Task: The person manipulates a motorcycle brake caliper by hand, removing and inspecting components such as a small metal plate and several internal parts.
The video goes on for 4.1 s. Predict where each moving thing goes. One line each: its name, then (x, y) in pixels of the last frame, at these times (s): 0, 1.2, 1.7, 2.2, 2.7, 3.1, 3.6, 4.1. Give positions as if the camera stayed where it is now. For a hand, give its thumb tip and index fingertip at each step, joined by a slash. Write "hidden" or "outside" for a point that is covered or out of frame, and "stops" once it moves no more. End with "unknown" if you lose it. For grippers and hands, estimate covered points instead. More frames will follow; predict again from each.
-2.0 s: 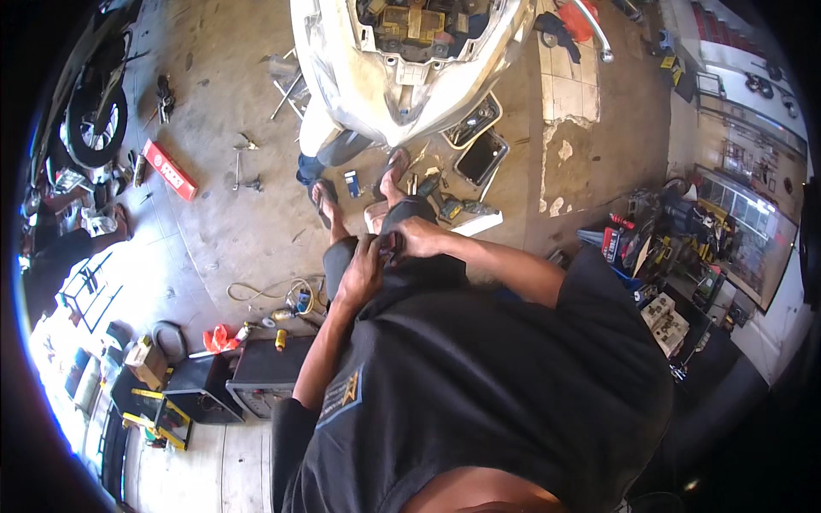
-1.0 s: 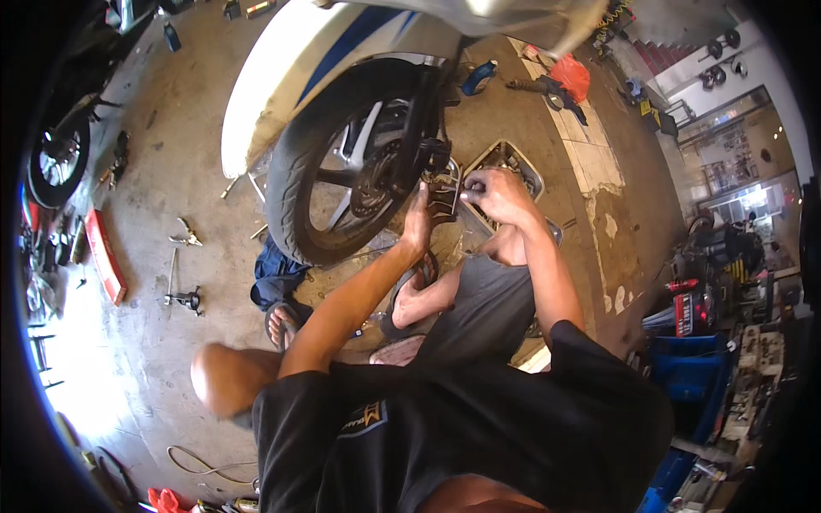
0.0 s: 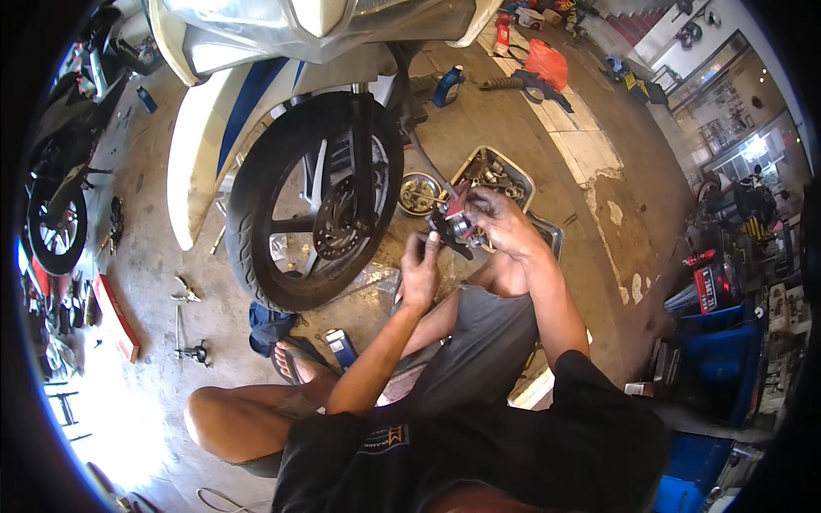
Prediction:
red T-handle piston spreader tool with metal plate: (462, 209) (418, 234) (385, 198) (382, 200) (377, 222) (350, 219) (365, 232) (409, 227)
grey metal brake caliper with bracket: (453, 230) (394, 211) (380, 176) (380, 176) (380, 176) (380, 176) (380, 176) hidden
left hand: (436, 236)/(426, 233) (384, 208)/(388, 202) (295, 294)/(326, 242) (320, 312)/(347, 255) (388, 242)/(367, 211) (366, 240)/(343, 212) (378, 251)/(355, 215) (386, 257)/(390, 235)
right hand: (462, 208)/(459, 198) (436, 235)/(424, 226) (409, 201)/(413, 177) (410, 207)/(420, 182) (400, 231)/(401, 194) (425, 251)/(408, 222) (461, 203)/(410, 219) (445, 235)/(426, 216)

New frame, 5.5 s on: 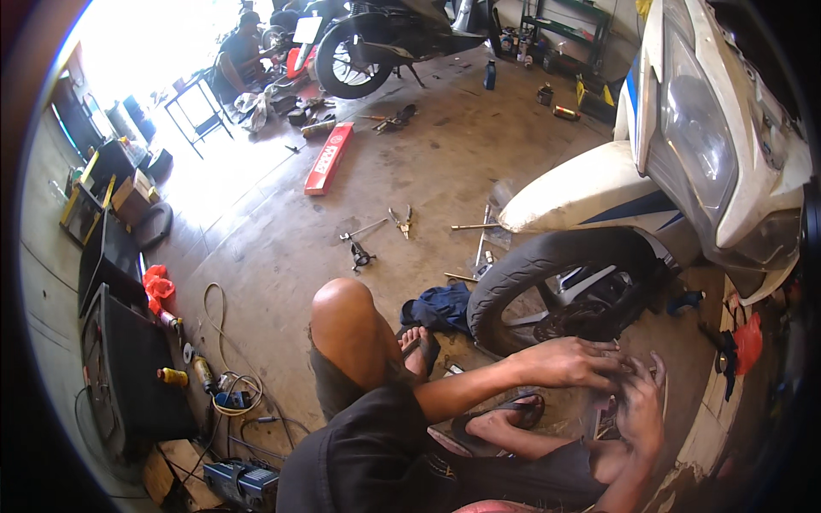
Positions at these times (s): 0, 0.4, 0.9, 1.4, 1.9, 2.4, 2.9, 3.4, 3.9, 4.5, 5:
red T-handle piston spreader tool with metal plate: (616, 382) (603, 389) (605, 382) (607, 380) (596, 371) (606, 375) (613, 382) (602, 382) (646, 365) (684, 351) (663, 354)
grey metal brake caliper with bracket: (659, 333) (659, 333) (659, 333) (659, 333) (659, 333) (659, 333) (659, 333) (659, 333) (659, 333) (670, 380) (715, 396)
left hand: (589, 389)/(612, 384) (584, 371)/(612, 375) (595, 377)/(613, 363) (593, 376)/(611, 362) (585, 366)/(602, 355) (594, 371)/(613, 359) (596, 378)/(615, 366) (593, 380)/(609, 367) (584, 360)/(574, 348) (581, 385)/(586, 366) (607, 375)/(596, 372)
right hand: (616, 395)/(615, 379) (610, 393)/(609, 373) (613, 393)/(614, 371) (610, 392)/(615, 372) (600, 386)/(615, 355) (597, 388)/(621, 353) (613, 393)/(619, 369) (606, 395)/(608, 372) (649, 372)/(647, 369) (680, 355)/(678, 347) (661, 360)/(667, 349)

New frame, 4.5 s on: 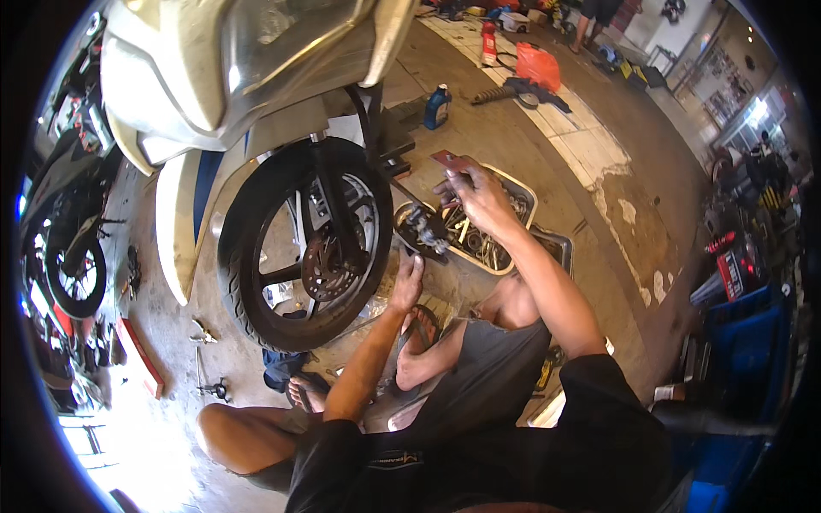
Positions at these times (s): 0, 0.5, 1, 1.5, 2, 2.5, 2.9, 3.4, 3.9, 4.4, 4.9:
red T-handle piston spreader tool with metal plate: (452, 163) (430, 191) (529, 246) (465, 322) (458, 284) (526, 343) (548, 347) (493, 347) (557, 313) (534, 329) (477, 309)
grey metal brake caliper with bracket: (425, 231) (416, 242) (412, 283) (437, 245) (458, 262) (466, 280) (467, 319) (431, 309) (451, 295) (483, 252) (484, 250)
left hand: (428, 269)/(416, 251) (405, 265)/(400, 268) (434, 296)/(430, 218) (380, 236)/(408, 193) (382, 247)/(430, 224) (393, 278)/(430, 196) (401, 277)/(436, 203) (372, 268)/(398, 219) (407, 251)/(436, 205) (399, 235)/(437, 191) (393, 246)/(427, 195)
right hand: (450, 171)/(444, 166) (432, 200)/(430, 183) (539, 251)/(512, 242) (480, 335)/(445, 331) (472, 302)/(434, 300) (497, 355)/(517, 316) (486, 325)/(534, 232) (455, 315)/(480, 254) (519, 307)/(538, 262) (518, 342)/(523, 323) (479, 337)/(473, 313)

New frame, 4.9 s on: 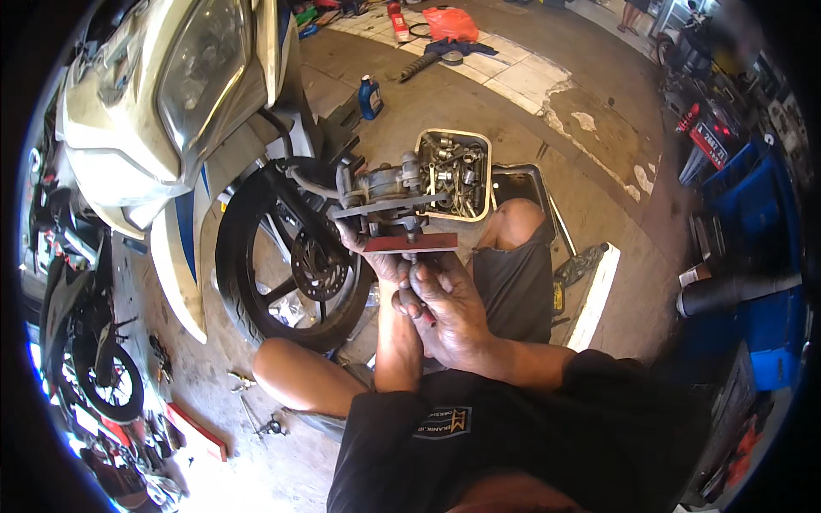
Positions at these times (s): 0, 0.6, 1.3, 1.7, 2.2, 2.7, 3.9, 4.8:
red T-handle piston spreader tool with metal plate: (410, 244) (409, 243) (408, 262) stops
grey metal brake caliper with bracket: (387, 191) (389, 195) (388, 202) (386, 203) (392, 203) (391, 204) hidden (395, 208)
left hand: (331, 225)/(348, 176) (344, 236)/(335, 184) (341, 237)/(338, 184) (340, 243)/(341, 186) (367, 247)/(358, 186) (370, 247)/(349, 189) unknown
right hand: (422, 267)/(411, 248) (416, 242)/(399, 245) (409, 262)/(405, 254) (409, 263)/(401, 255) (402, 270)/(398, 255) (407, 269)/(409, 254) (400, 279)/(404, 260) (404, 271)/(405, 266)

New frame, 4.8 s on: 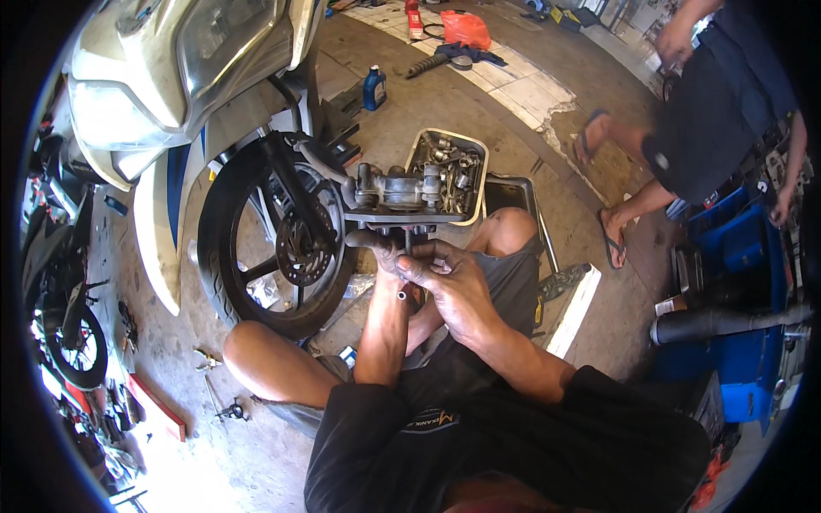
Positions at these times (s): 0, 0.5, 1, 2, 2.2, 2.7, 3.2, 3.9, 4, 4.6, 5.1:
red T-handle piston spreader tool with metal plate: (407, 254) (411, 256) (411, 254) (405, 261) (402, 257) (394, 250) (382, 253) (389, 262) (391, 261) (398, 264) (397, 266)
grey metal brake caliper with bracket: (400, 195) (407, 198) (409, 199) (398, 204) (396, 202) (380, 202) (369, 203) (372, 206) (375, 205) (388, 206) (396, 205)
left hand: (344, 242)/(342, 179) (347, 248)/(347, 173) (370, 236)/(355, 172) (357, 240)/(354, 184) (348, 241)/(345, 185) (339, 237)/(341, 181) (328, 243)/(335, 187) (334, 253)/(343, 195) (335, 255)/(344, 195) (340, 261)/(348, 198) (336, 255)/(347, 187)
right hand: (403, 260)/(402, 256) (407, 261)/(408, 255) (409, 259)/(407, 257) (403, 265)/(404, 262) (394, 265)/(399, 259) (396, 259)/(397, 255) (386, 258)/(387, 259) (387, 269)/(392, 258) (387, 268)/(391, 259) (406, 265)/(404, 248) (396, 272)/(398, 260)

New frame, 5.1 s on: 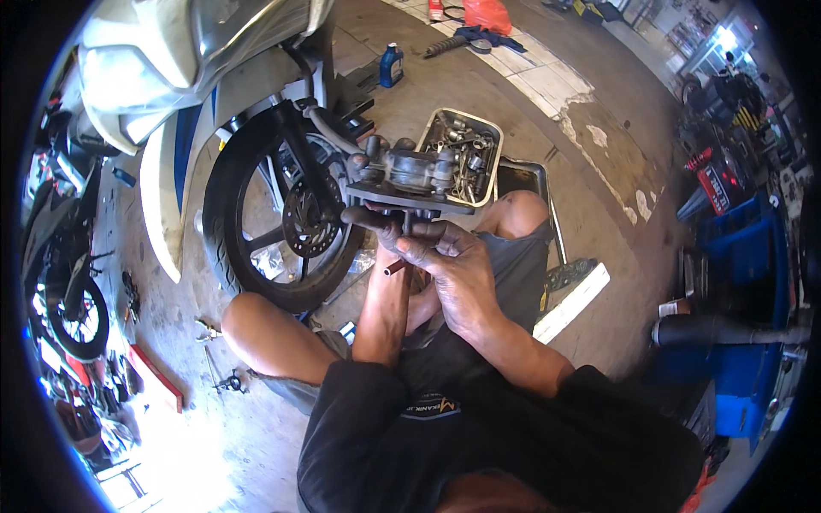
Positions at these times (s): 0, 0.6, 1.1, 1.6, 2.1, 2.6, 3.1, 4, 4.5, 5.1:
red T-handle piston spreader tool with metal plate: (405, 237) (401, 231) (431, 225) (426, 224) (420, 224) (430, 219) (430, 219) (426, 226) (433, 220) (402, 235)
grey metal brake caliper with bracket: (408, 176) (405, 175) (424, 174) (422, 170) (422, 169) (429, 165) (424, 167) (430, 164) (429, 166) (408, 173)
left hand: (344, 223)/(359, 155) (360, 207)/(373, 139) (381, 201)/(394, 139) (381, 195)/(395, 138) (374, 200)/(395, 140) (377, 191)/(395, 138) (369, 198)/(395, 139) (381, 195)/(395, 142) (373, 191)/(389, 140) (341, 200)/(357, 148)
right hand: (405, 243)/(407, 232) (404, 238)/(406, 228) (438, 227)/(428, 208) (431, 224)/(424, 208) (427, 227)/(419, 213) (437, 220)/(427, 208) (438, 219)/(429, 205) (435, 224)/(421, 208) (436, 224)/(428, 205) (398, 242)/(398, 230)

